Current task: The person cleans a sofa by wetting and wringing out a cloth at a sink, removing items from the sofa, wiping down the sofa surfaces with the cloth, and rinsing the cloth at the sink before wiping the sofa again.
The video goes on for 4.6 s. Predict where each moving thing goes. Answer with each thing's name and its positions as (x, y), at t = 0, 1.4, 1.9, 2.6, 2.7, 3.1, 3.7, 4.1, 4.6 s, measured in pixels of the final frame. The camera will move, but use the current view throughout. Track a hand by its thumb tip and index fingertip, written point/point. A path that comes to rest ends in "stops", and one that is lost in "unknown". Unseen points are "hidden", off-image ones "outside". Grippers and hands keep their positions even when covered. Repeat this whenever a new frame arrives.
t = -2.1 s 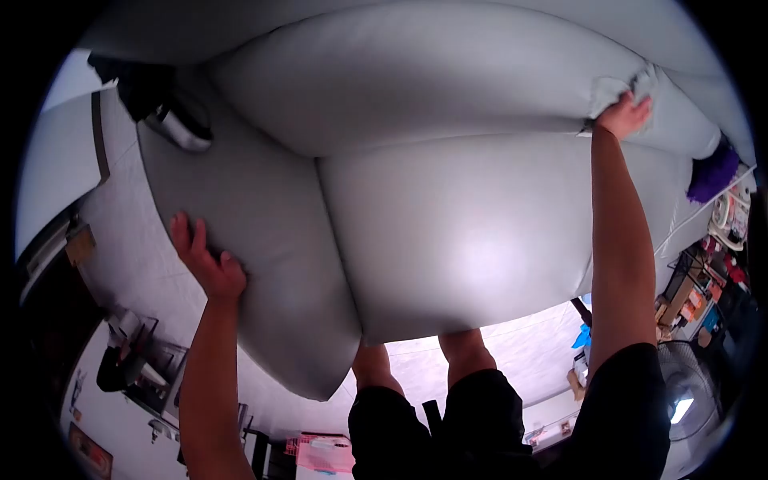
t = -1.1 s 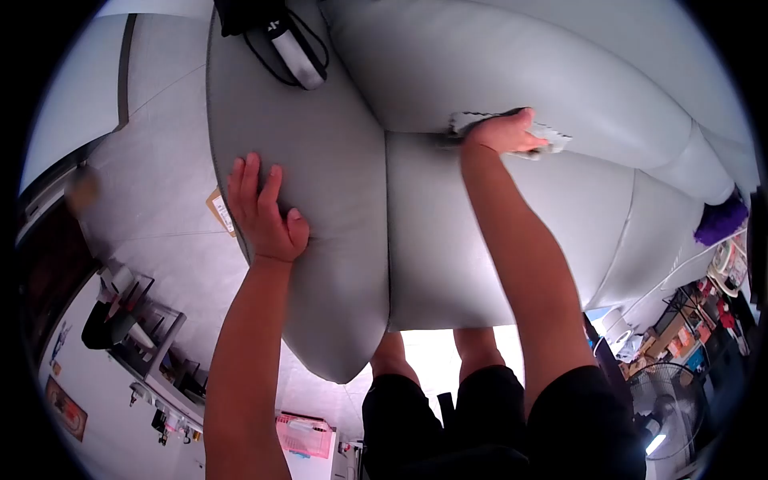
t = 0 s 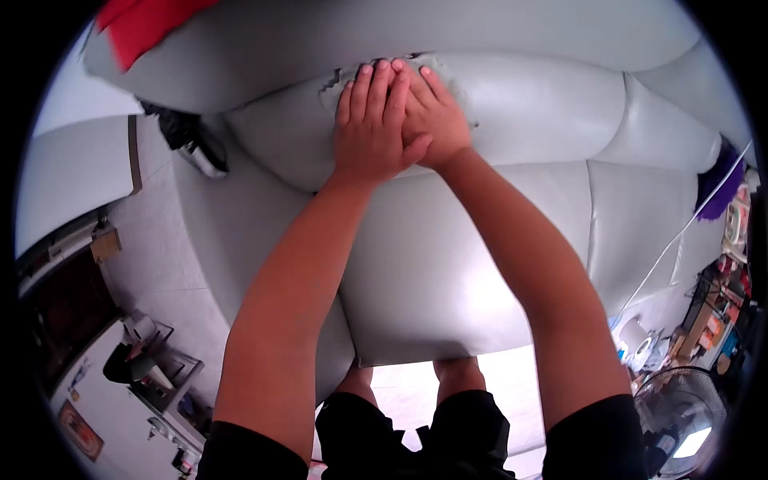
gray-green cleaning cloth: (394, 94) (546, 84) (613, 87) (475, 282) (457, 302) (451, 325) (442, 373) (412, 299) (417, 268)
left hand: (434, 128)/(411, 76) (402, 104)/(408, 75) (435, 104)/(438, 76) (447, 263)/(448, 240) (440, 297)/(439, 281) (426, 319)/(421, 301) (409, 374)/(400, 373) (384, 292)/(378, 281) (412, 288)/(409, 267)
right hand: (395, 115)/(386, 78) (589, 99)/(576, 87) (594, 90)/(604, 72) (515, 266)/(476, 251) (471, 303)/(460, 276) (468, 330)/(454, 307) (480, 363)/(472, 349) (437, 283)/(436, 262) (427, 290)/(423, 271)

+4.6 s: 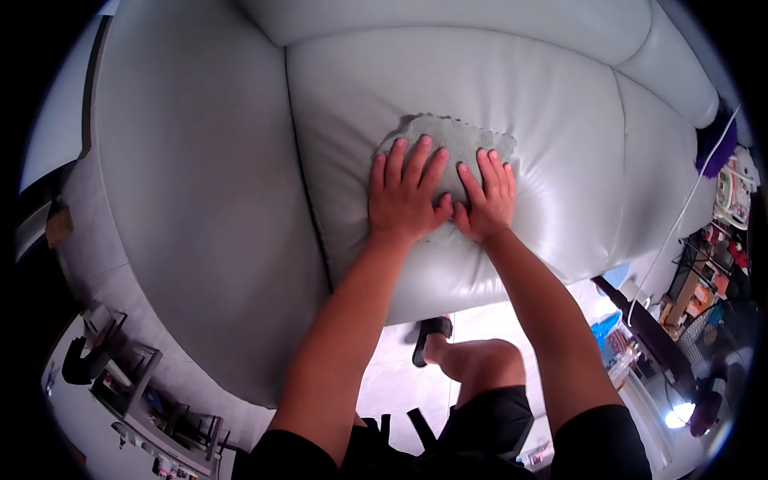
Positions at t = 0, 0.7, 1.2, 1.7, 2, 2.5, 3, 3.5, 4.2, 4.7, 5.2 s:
gray-green cleaning cloth: (450, 162) (455, 221) (427, 288) (356, 202) (371, 95) (574, 91) (472, 116) (539, 73) (591, 191) (403, 289) (550, 229)
left hand: (443, 194)/(443, 153) (417, 193)/(430, 173) (434, 310)/(427, 284) (363, 193)/(335, 164) (381, 97)/(354, 65) (582, 90)/(577, 61) (479, 110)/(467, 67) (552, 68)/(529, 37) (591, 198)/(606, 166) (402, 287)/(394, 259) (551, 240)/(565, 206)
right hand: (459, 202)/(459, 167) (492, 218)/(509, 173) (424, 324)/(438, 281) (345, 207)/(347, 146) (362, 100)/(366, 51) (583, 80)/(583, 62) (473, 107)/(481, 63) (551, 61)/(535, 40) (590, 197)/(607, 170) (398, 310)/(407, 258) (547, 243)/(572, 207)

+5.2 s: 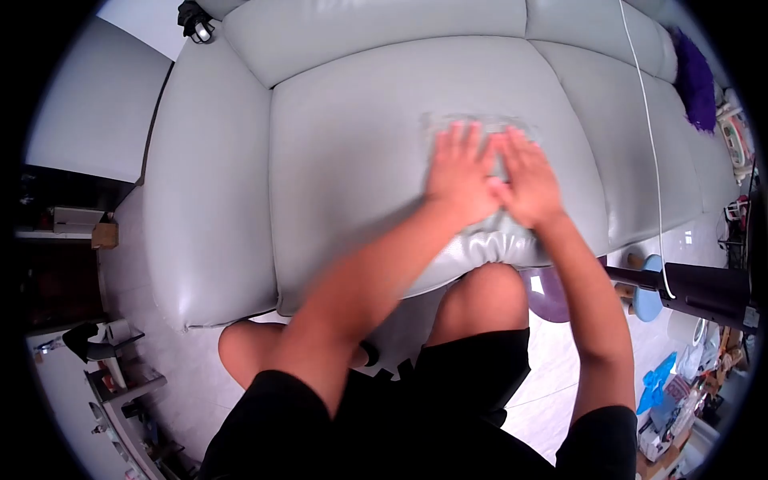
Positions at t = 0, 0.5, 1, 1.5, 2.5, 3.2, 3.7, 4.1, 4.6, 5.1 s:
gray-green cleaning cloth: (486, 168) (484, 210) (312, 231) (543, 155) (565, 104) (577, 127) (563, 216) (320, 266) (585, 139) (328, 185)
left hand: (496, 183)/(491, 136) (485, 229)/(489, 182) (313, 257)/(292, 222) (545, 157)/(549, 126) (491, 148)/(484, 103) (488, 147)/(486, 107) (436, 154)/(433, 120) (349, 99)/(335, 81) (347, 146)/(326, 124) (275, 104)/(271, 91)
right hand: (487, 183)/(502, 137) (472, 233)/(498, 182) (295, 270)/(291, 219) (543, 155)/(559, 131) (533, 92)/(556, 77) (549, 123)/(565, 100) (512, 231)/(541, 187) (277, 316)/(270, 272) (569, 124)/(581, 109) (284, 208)/(279, 178)

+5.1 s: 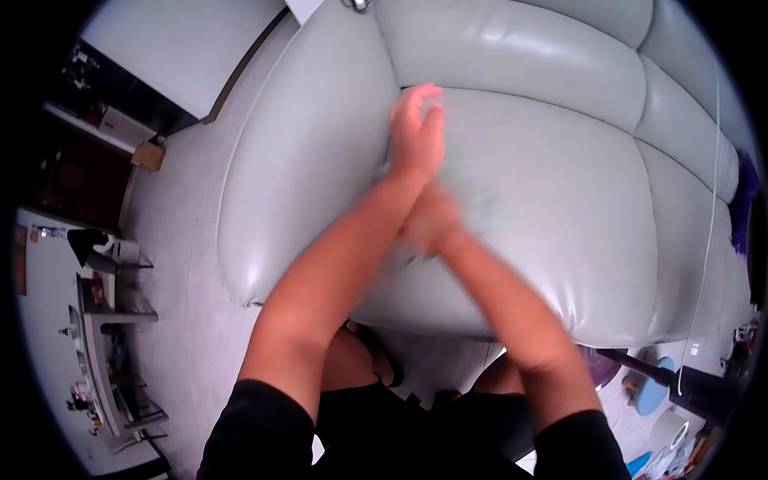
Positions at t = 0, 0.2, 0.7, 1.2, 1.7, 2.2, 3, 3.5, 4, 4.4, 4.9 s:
gray-green cleaning cloth: (450, 210) (442, 242) (652, 200) (451, 137) (674, 279) (629, 183) (473, 339) (533, 302) (460, 258) (467, 256) hidden
left hand: (443, 113)/(438, 97) (454, 92)/(455, 86) (465, 180)/(462, 152) (455, 183)/(431, 144) (462, 177)/(465, 155) (464, 180)/(468, 152) (461, 173)/(462, 154) (468, 256)/(494, 252) (444, 264)/(435, 247) (435, 262)/(432, 255) unknown
right hand: (399, 215)/(401, 183) (397, 240)/(400, 203) (634, 172)/(653, 175) (414, 163)/(413, 135) (671, 257)/(687, 254) (611, 174)/(613, 155) (523, 326)/(487, 313) (601, 302)/(561, 251) (500, 289)/(507, 259) (510, 288)/(512, 272) unknown

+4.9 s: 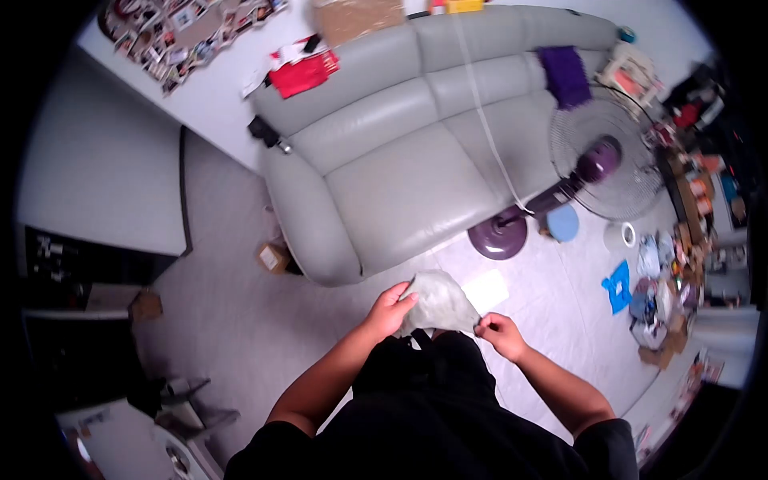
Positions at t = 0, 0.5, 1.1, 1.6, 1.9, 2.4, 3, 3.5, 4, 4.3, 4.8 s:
gray-green cleaning cloth: (439, 302) (506, 459) outside outside outside outside outside outside outside stops
left hand: (414, 294)/(420, 285) (510, 458)/(521, 445) outside outside unknown
right hand: (475, 331)/(477, 331) (506, 478)/(508, 472) outside outside outside unknown

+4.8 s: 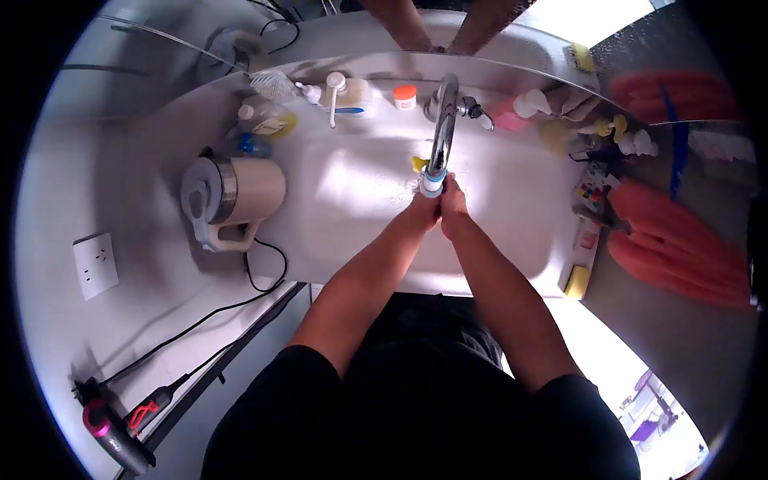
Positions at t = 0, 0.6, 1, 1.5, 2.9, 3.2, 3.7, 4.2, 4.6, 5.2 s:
gray-green cleaning cloth: (419, 193) (420, 196) (411, 184) hidden (463, 194) (453, 182) (457, 201) (452, 196) (424, 202) (412, 193)
left hand: (447, 174)/(452, 180) (437, 187)/(424, 188) (400, 188)/(405, 185) (433, 181)/(438, 174) (458, 186)/(462, 183) (448, 180)/(452, 179) (451, 187)/(455, 186) (404, 180)/(404, 182) (416, 180)/(423, 181) (406, 195)/(413, 199)
right hand: (448, 174)/(434, 184) (436, 177)/(417, 181) (407, 176)/(410, 173) (426, 171)/(428, 176) (479, 184)/(477, 186) (469, 191)/(472, 188) (460, 196)/(458, 200) (490, 177)/(483, 179) (429, 193)/(427, 192) (410, 179)/(417, 179)

